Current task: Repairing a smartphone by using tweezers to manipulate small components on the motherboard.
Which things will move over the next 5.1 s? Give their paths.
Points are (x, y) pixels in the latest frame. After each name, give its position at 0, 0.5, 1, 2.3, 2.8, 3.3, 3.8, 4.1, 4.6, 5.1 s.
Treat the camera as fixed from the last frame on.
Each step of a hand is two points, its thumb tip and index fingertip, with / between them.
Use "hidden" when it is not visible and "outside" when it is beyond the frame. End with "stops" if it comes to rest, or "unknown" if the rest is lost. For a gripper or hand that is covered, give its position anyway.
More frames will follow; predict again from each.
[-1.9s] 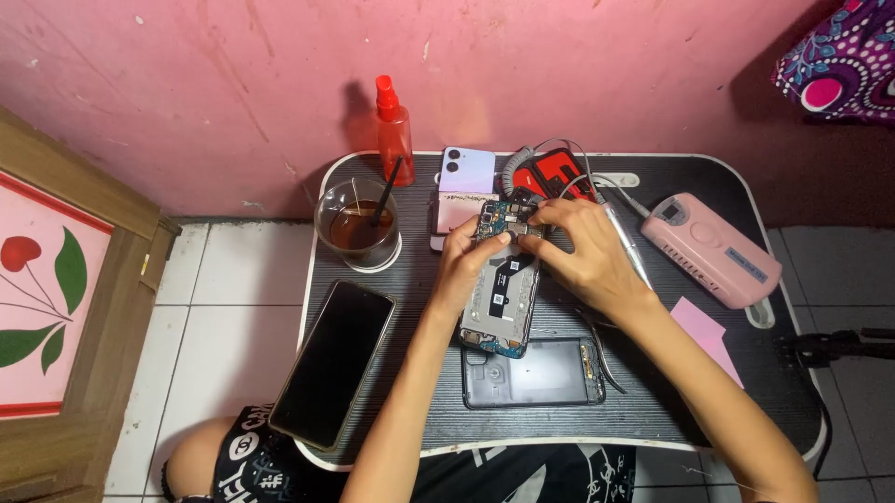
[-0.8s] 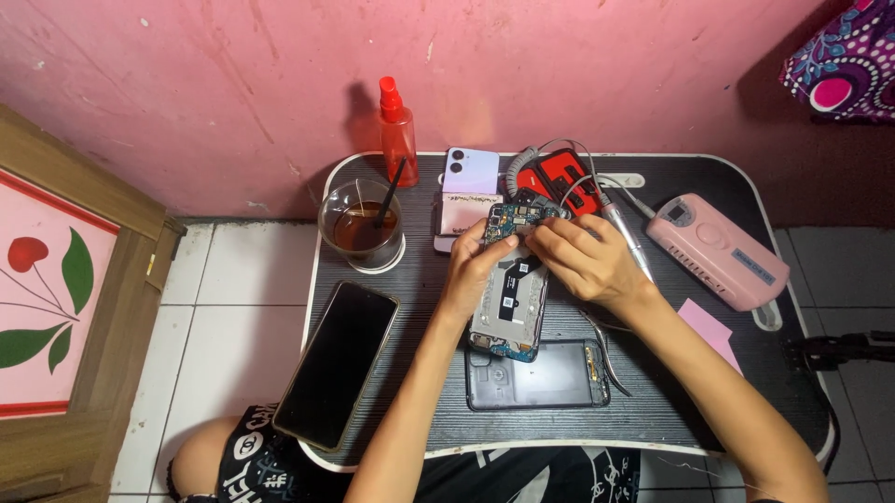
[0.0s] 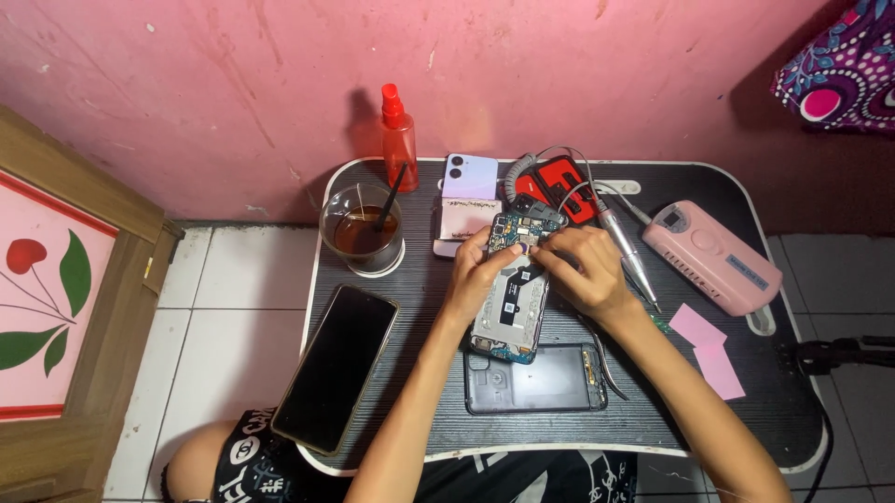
opened smartphone with exposed motherboard: (513, 288) (516, 290) (520, 293) (521, 285) (519, 279) (497, 271) (471, 255) (473, 257) (461, 252) (468, 256)
left hand: (529, 248)/(527, 237) (530, 248)/(528, 238) (535, 251)/(533, 244) (534, 243)/(527, 238) (526, 240)/(520, 235) (492, 231)/(492, 226) (450, 232)/(444, 220) (456, 228)/(447, 213) (438, 225)/(436, 219) (449, 228)/(448, 218)
right hand: (537, 251)/(536, 255) (543, 254)/(542, 257) (549, 258)/(547, 259) (552, 242)/(548, 245) (574, 247)/(559, 238) (571, 256)/(562, 257) (560, 392)/(562, 353) (535, 377)/(537, 367) (527, 370)/(534, 370) (511, 297)/(518, 294)

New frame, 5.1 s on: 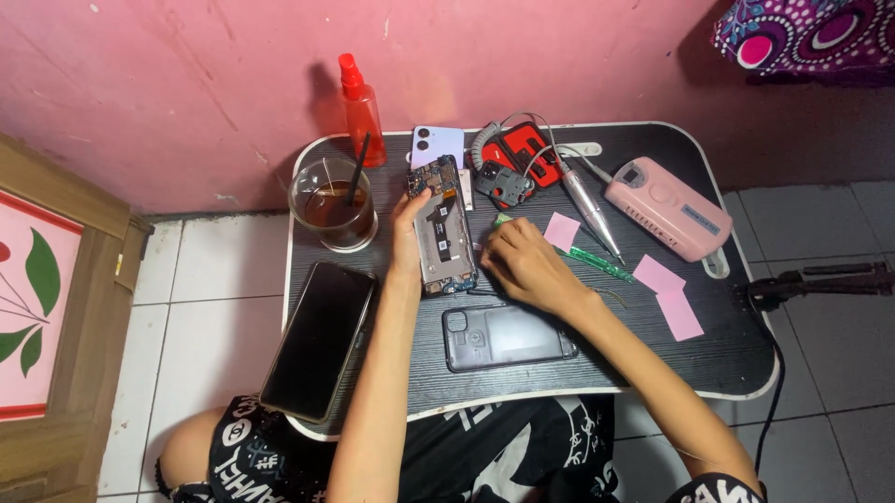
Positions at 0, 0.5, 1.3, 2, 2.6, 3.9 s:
opened smartphone with exposed motherboard: (442, 226) (442, 225) (451, 220) (443, 220) (440, 242) (455, 251)
left hand: (421, 200)/(419, 191) (415, 202)/(413, 194) (433, 184)/(423, 167) (438, 174)/(434, 159) (422, 206)/(419, 195) (454, 208)/(453, 201)
right hand: (485, 263)/(493, 259) (506, 251)/(507, 252) (536, 363)/(539, 328) (563, 307)/(564, 290) (504, 197)/(509, 164) (521, 200)/(527, 169)

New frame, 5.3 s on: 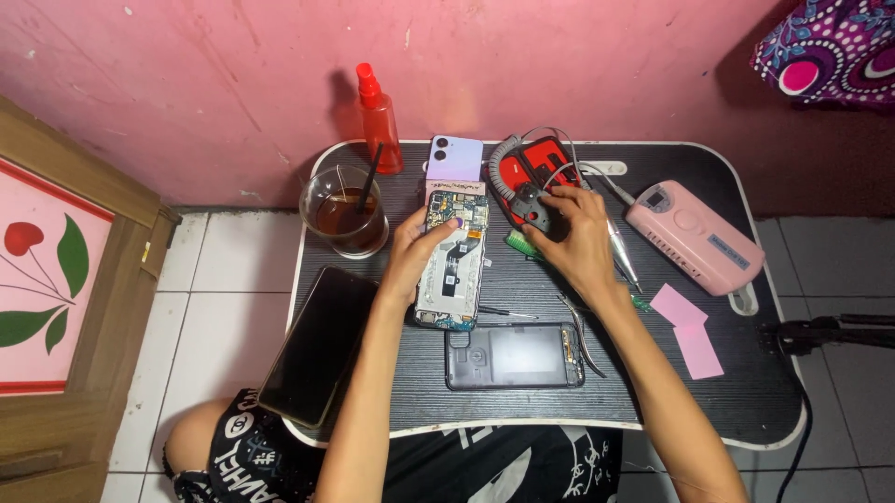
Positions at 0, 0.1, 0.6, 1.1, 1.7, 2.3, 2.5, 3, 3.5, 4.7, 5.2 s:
opened smartphone with exposed motherboard: (453, 260) (452, 260) (450, 262) (465, 272) (468, 273) (469, 274) (470, 275) (468, 273) (472, 272) (476, 264) (480, 266)
small black-handled screwdriver: (506, 313) (506, 313) (528, 262) (550, 209) (547, 219) (548, 226) (549, 223) (543, 230) (543, 237) (533, 241) (545, 244)
left hand: (457, 219)/(455, 206) (458, 219)/(455, 206) (459, 219)/(457, 207) (486, 238)/(485, 224) (489, 238)/(487, 225) (496, 239)/(491, 226) (495, 240)/(492, 225) stops
right hand: (529, 229)/(544, 201) (508, 252)/(513, 232) (485, 312)/(489, 307) (571, 203)/(580, 192) (545, 221)/(557, 212) (541, 227)/(558, 226) (555, 224)/(571, 221) (539, 230)/(557, 231) (541, 239)/(557, 241) (537, 243)/(539, 256) (550, 247)/(560, 249)

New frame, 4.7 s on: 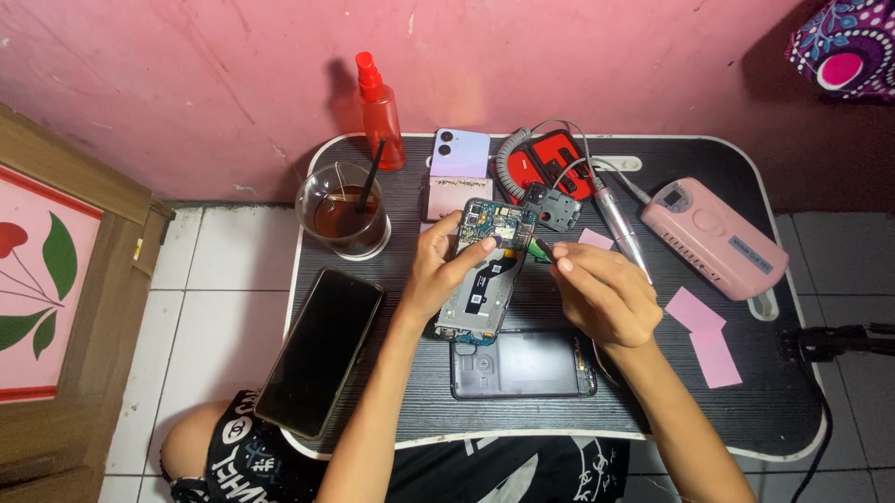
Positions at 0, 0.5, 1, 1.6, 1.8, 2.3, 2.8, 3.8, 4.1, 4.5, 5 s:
small black-handled screwdriver: (547, 250) (560, 254) (606, 220) hidden hidden hidden hidden hidden hidden hidden hidden
left hand: (497, 242)/(495, 222) (497, 246)/(496, 225) (492, 235)/(493, 221) (495, 231)/(500, 216) (496, 232)/(499, 208) (495, 232)/(504, 199) (495, 232)/(503, 201) stops
right hand: (552, 252)/(553, 267) (566, 257)/(577, 260) (649, 208)/(653, 173) (520, 248)/(533, 210) (522, 246)/(535, 207) (530, 240)/(544, 205) stops

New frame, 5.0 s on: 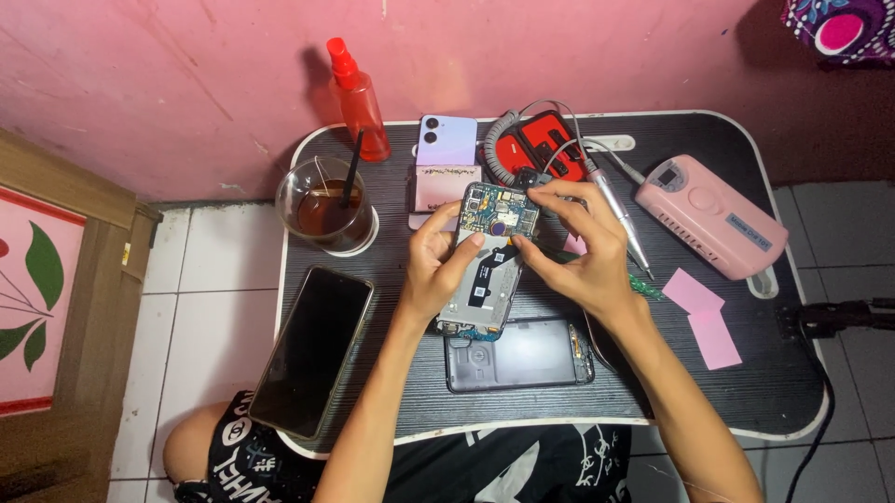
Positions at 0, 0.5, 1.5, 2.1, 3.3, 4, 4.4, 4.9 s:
small black-handled screwdriver: hidden hidden hidden hidden (579, 192) (608, 205) (594, 200) (578, 195)
left hand: (484, 228)/(487, 196) (485, 228)/(486, 197) (492, 228)/(484, 206) (493, 229)/(484, 208) (498, 232)/(489, 214) (500, 236)/(488, 216) (492, 232)/(482, 212) (490, 228)/(482, 207)
right hand: (517, 230)/(530, 190) (517, 231)/(529, 193) (518, 241)/(531, 180) (511, 241)/(524, 203) (562, 196)/(568, 163) (605, 203)/(589, 187) (500, 252)/(518, 198) (500, 252)/(518, 203)

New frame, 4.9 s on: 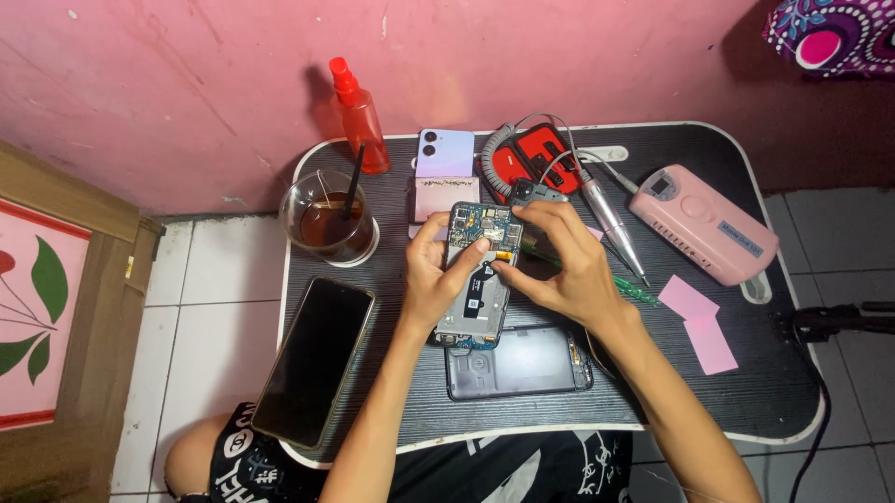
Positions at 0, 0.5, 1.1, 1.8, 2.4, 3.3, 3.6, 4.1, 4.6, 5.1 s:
opened smartphone with exposed motherboard: (478, 275) (484, 276) (495, 285) (487, 285) (488, 284) (487, 282) (482, 281) (483, 281) (458, 264) (425, 255)
small black-handled screwdriver: (571, 203) (557, 198) (599, 196) (559, 240) (557, 242) (555, 237) (545, 232) (552, 227) (574, 168) (511, 262)
left hand: (487, 236)/(479, 216) (494, 241)/(483, 222) (501, 260)/(493, 242) (501, 252)/(492, 233) (499, 252)/(492, 234) (498, 250)/(489, 231) (495, 244)/(486, 226) (497, 246)/(489, 226) (460, 223)/(447, 208) (414, 213)/(405, 185)
right hand: (496, 259)/(513, 212) (580, 208)/(553, 173) (595, 194)/(617, 175) (555, 237)/(578, 231) (552, 242)/(573, 237) (553, 239)/(585, 224) (558, 237)/(565, 235) (558, 226)/(584, 214) (578, 188)/(590, 164) (518, 266)/(513, 244)

